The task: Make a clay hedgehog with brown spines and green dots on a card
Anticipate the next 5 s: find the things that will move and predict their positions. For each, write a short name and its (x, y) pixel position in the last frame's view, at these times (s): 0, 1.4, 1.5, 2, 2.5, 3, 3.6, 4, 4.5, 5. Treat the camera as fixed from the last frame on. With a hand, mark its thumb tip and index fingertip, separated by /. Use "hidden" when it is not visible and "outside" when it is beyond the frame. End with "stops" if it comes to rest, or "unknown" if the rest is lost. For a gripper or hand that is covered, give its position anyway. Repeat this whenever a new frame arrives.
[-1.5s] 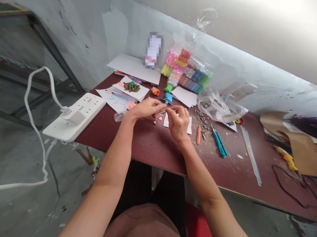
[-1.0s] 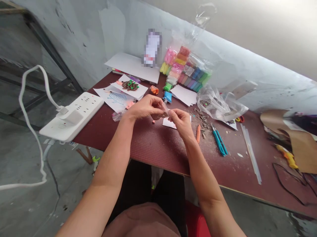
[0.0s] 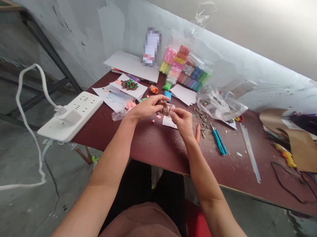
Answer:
brown clay in clear wrapper: (165, 109) (163, 111) (162, 111) (155, 110) (149, 110) stops
small brown clay piece: hidden hidden hidden (186, 118) (178, 121) (177, 119) (177, 121) (177, 121) (176, 121) (181, 120)
left hand: (165, 107)/(171, 103) (164, 115)/(168, 110) (162, 114)/(166, 111) (150, 118)/(152, 115) (180, 122)/(176, 128) (182, 120)/(175, 124) (184, 122)/(177, 126) (182, 121)/(176, 125) (181, 122)/(174, 126) (172, 117)/(177, 118)
right hand: (168, 111)/(167, 111) (166, 114)/(165, 116) (167, 113)/(166, 115) (185, 117)/(187, 117) (174, 119)/(177, 123) (177, 120)/(177, 121) (176, 121)/(175, 123) (176, 121)/(175, 123) (176, 122)/(176, 125) (180, 119)/(182, 118)

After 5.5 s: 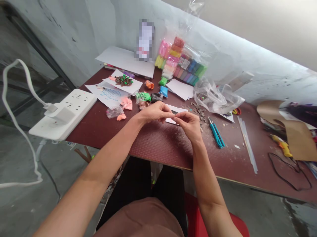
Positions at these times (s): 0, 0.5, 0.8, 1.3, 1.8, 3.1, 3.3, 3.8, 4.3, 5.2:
left hand: (176, 117)/(169, 122) (178, 121)/(172, 122) (179, 118)/(173, 120) (174, 118)/(174, 119) (173, 117)/(173, 120) (165, 117)/(171, 118) stops

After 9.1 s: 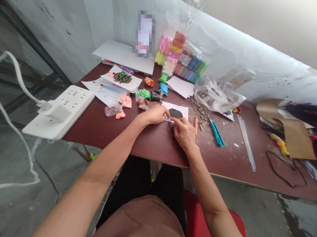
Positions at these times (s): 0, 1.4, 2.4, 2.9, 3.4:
left hand: (163, 116)/(170, 118) (165, 115)/(169, 117) (174, 121)/(184, 111) (184, 120)/(176, 123) (181, 118)/(175, 122)

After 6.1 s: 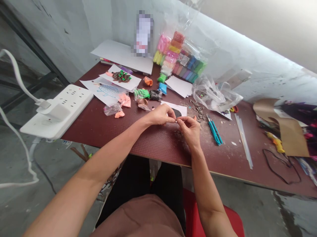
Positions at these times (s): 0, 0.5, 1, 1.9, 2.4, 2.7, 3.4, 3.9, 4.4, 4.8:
left hand: (175, 122)/(175, 123) (177, 120)/(176, 120) (178, 122)/(177, 122) (162, 113)/(166, 112) (163, 113)/(166, 112) stops
right hand: (177, 118)/(175, 121) (180, 116)/(177, 120) (179, 117)/(177, 121) (181, 120)/(181, 123) (179, 119)/(179, 122) (179, 119)/(179, 122) (183, 120)/(177, 119) (184, 123)/(176, 119) (183, 124)/(175, 120) (180, 123)/(176, 124)

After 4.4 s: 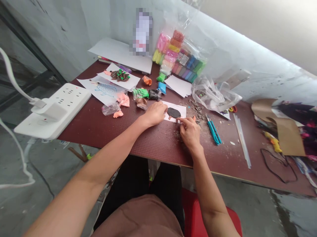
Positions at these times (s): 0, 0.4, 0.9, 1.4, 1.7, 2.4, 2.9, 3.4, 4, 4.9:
left hand: (162, 113)/(165, 114) (162, 113)/(165, 114) (162, 112)/(165, 114) (162, 112)/(164, 113) (162, 113)/(165, 114) (168, 114)/(173, 114) (173, 119)/(176, 121) (171, 119)/(177, 121) (172, 118)/(174, 121) (171, 118)/(173, 122)
right hand: (182, 124)/(174, 120) (179, 122)/(176, 123) (177, 120)/(177, 123) (180, 120)/(177, 123) (178, 122)/(176, 123) (177, 120)/(177, 124) (178, 122)/(177, 125) (184, 123)/(184, 124) (179, 124)/(173, 122) (180, 124)/(173, 121)

